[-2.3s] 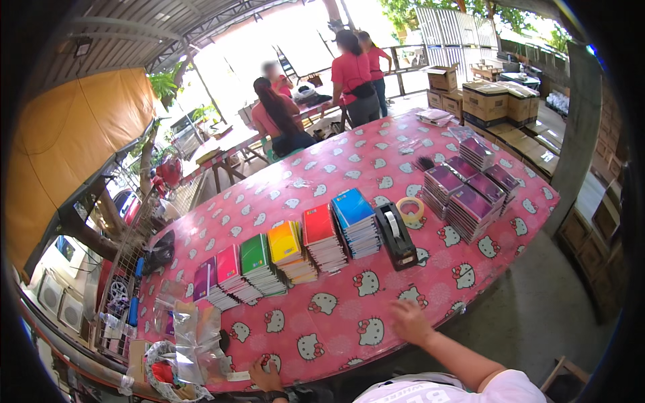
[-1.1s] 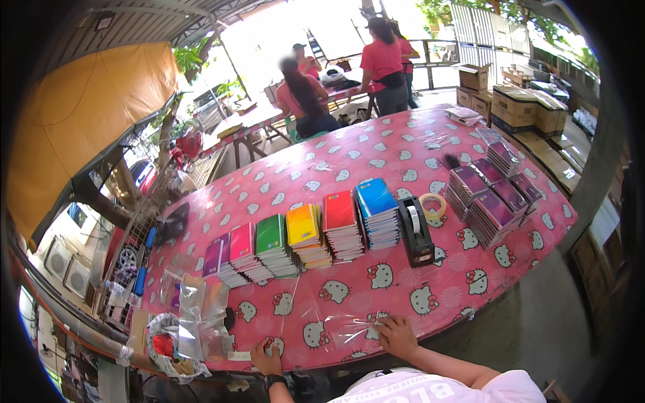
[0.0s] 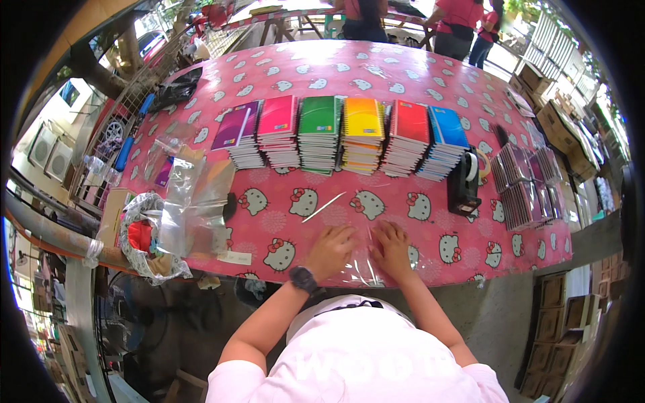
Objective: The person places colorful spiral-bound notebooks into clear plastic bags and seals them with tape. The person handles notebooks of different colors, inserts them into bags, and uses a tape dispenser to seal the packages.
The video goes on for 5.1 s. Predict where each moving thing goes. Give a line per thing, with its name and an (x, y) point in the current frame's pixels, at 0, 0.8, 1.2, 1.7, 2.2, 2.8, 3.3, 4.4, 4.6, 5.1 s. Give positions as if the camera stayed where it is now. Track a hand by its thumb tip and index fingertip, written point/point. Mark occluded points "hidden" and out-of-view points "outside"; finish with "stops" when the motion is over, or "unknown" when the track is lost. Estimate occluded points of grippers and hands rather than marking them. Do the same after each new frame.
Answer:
clear plastic wrapping sheet: (361, 237) (296, 221) (297, 221) (297, 221) (319, 229) stops
purple spiral notebook: (235, 125) (235, 125) (218, 140) (314, 243) (291, 166) (228, 132) (309, 231) (316, 238) (318, 239) (328, 245)
purple spiral notebook: hidden hidden (234, 119) (234, 119) (234, 119) (247, 119) (290, 223) (300, 231) (301, 232) hidden
pink spiral notebook pair: (278, 115) (278, 115) (278, 115) (278, 115) (278, 115) (278, 115) (278, 115) (270, 128) (258, 124) (307, 224)
left hand: (349, 254)/(358, 239) (308, 233)/(308, 215) (294, 225)/(288, 202) (274, 219)/(265, 200) (300, 219)/(301, 209) (302, 222)/(302, 213) (282, 201)/(299, 198) (307, 224)/(307, 216) stops
right hand: (373, 249)/(375, 230) (263, 176)/(258, 160) (233, 150)/(230, 142) (330, 233)/(331, 231) (317, 162)/(315, 154) (245, 144)/(236, 134) (311, 206)/(316, 204) (289, 136)/(284, 130) (277, 129)/(274, 122) (320, 196)/(325, 190)

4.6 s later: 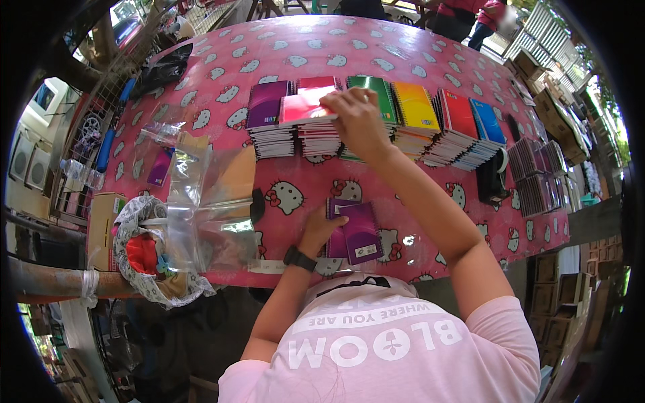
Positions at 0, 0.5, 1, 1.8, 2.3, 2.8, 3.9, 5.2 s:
purple spiral notebook: (362, 235) (378, 242) (377, 232) (378, 231) hidden hidden hidden hidden
pink spiral notebook pair: (308, 106) (351, 220) (351, 220) (352, 219) (344, 186) (345, 187) (349, 185) hidden
green spiral notebook: (371, 98) (371, 98) (366, 102) (366, 103) (353, 223) (351, 222) (338, 214) hidden
yellow spiral notebook: (415, 106) (415, 106) (415, 106) (415, 106) (415, 106) (427, 111) (357, 221) (363, 242)
red spiral notebook: (459, 114) (459, 114) (459, 114) (459, 114) (459, 114) (459, 114) (459, 114) (351, 212)
right hand: (329, 112)/(326, 104) (364, 188)/(367, 180) (379, 129)/(378, 119) (380, 124)/(379, 116) (372, 182)/(375, 175) (453, 110)/(453, 98) (372, 249)/(379, 241) (379, 219)/(385, 214)

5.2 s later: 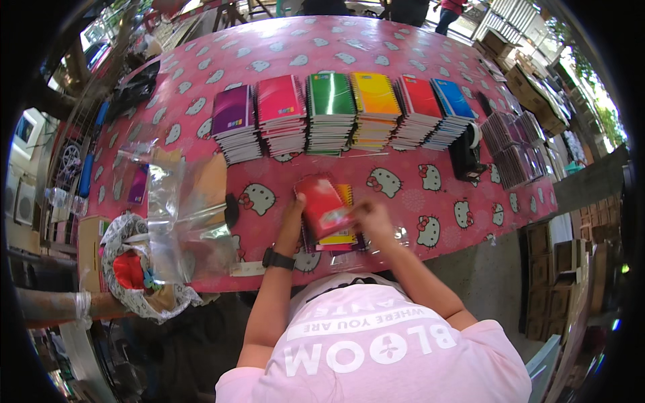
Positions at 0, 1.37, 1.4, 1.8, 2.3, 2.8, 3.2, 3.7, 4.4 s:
yellow spiral notebook: (341, 234) (349, 204) (351, 202) hidden hidden hidden hidden hidden hidden
red spiral notebook: (324, 206) (331, 195) (339, 204) hidden hidden hidden hidden hidden hidden
blue spiral notebook: (453, 99) (321, 232) (323, 232) (374, 212) (363, 217) (362, 230) (360, 229) (353, 203) (343, 198)
left hand: (312, 202)/(311, 196) (321, 213)/(311, 197) (323, 215)/(312, 196) (356, 230)/(341, 193) (359, 236)/(324, 196) (353, 242)/(328, 210) (350, 240)/(327, 208) (349, 204)/(341, 203) (344, 195)/(327, 193)
right hand: (353, 208)/(358, 203) (347, 225)/(355, 206) (349, 223)/(357, 204) (371, 230)/(371, 181) (359, 233)/(356, 188) (357, 241)/(351, 204) (357, 238)/(354, 203) (400, 194)/(404, 189) (398, 196)/(400, 194)

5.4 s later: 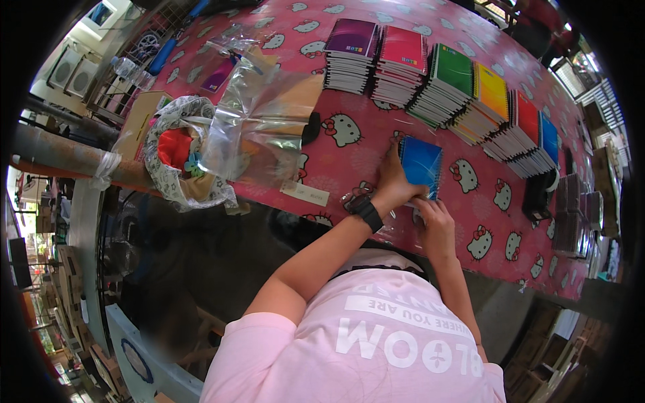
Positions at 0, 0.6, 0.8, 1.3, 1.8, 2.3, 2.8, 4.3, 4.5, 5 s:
clear plastic wrapping sheet: (415, 191) (412, 193) (413, 191) (404, 190) (402, 188) (394, 191) (401, 186) (403, 190) stops
blue spiral notebook: (420, 167) (422, 171) (421, 171) (410, 172) (414, 172) (410, 173) (412, 172) (418, 178) (420, 182) (415, 179)
left hand: (427, 188)/(393, 142) (421, 187)/(394, 146) (419, 184)/(394, 146) (408, 180)/(387, 148) (396, 169)/(389, 152) (368, 167)/(360, 146) (380, 182)/(370, 143) (418, 144)/(413, 141) (419, 146)/(414, 146) (391, 214)/(382, 165)
right hand: (421, 217)/(415, 201) (453, 136)/(456, 127) (440, 122)/(439, 112) (427, 178)/(434, 167) (421, 182)/(424, 157) (419, 182)/(424, 157) (412, 174)/(415, 164) (419, 213)/(436, 183) (419, 214)/(436, 185) (436, 191)/(435, 185)

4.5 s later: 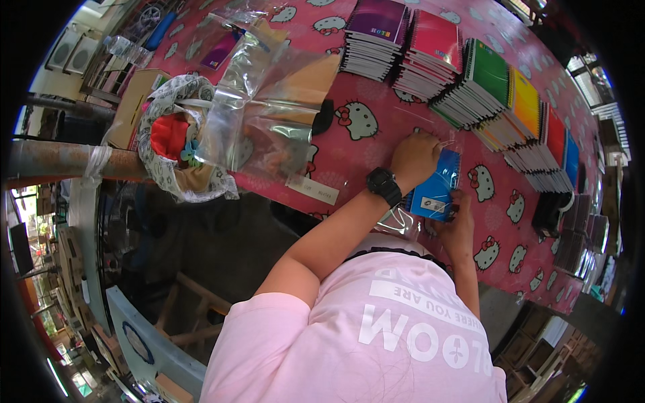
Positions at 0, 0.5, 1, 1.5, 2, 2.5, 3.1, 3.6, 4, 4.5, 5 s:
blue spiral notebook: (436, 185) (432, 182) (430, 175) (431, 173) (431, 176) (432, 174) (431, 174) (421, 170) (425, 172) (428, 176) (428, 177)
left hand: (440, 148)/(435, 145) (403, 217)/(399, 164) (403, 206)/(402, 162) (419, 184)/(413, 150) (412, 164)/(409, 150) (373, 157)/(360, 135) (403, 183)/(411, 171) (402, 169)/(405, 159) (424, 116)/(420, 112) (414, 184)/(422, 170) (414, 182)/(416, 145)
right hand: (431, 218)/(453, 191) (453, 198)/(451, 189) (442, 194)/(450, 186) (440, 188)/(446, 175) (440, 190)/(452, 161) (438, 190)/(447, 160) (418, 170)/(425, 165) (416, 154)/(418, 159) (420, 156)/(423, 162) (425, 165)/(423, 166) (422, 201)/(442, 153)

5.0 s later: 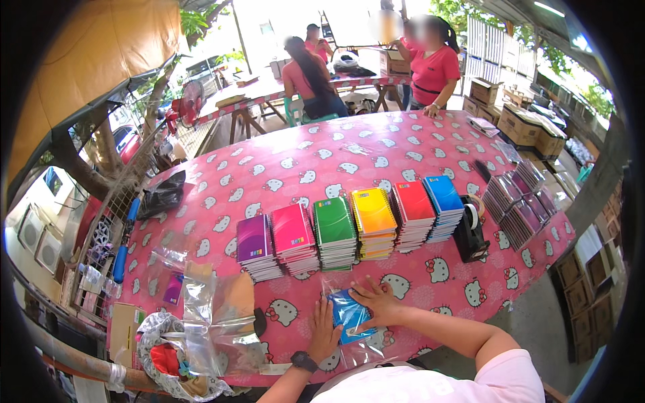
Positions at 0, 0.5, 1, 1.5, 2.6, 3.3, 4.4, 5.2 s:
clear plastic wrapping sheet: (353, 324) (353, 322) (350, 324) (354, 322) (357, 321) (355, 311) (354, 315) (378, 320)
blue spiral notebook: (352, 315) (352, 316) (347, 315) (349, 313) (352, 311) (352, 301) (358, 328) (384, 334)
left hand: (343, 325)/(329, 302) (351, 327)/(345, 302) (354, 325)/(347, 296) (351, 324)/(346, 295) (344, 319)/(328, 294) (339, 329)/(327, 305) (371, 341)/(347, 311) (396, 340)/(366, 317)

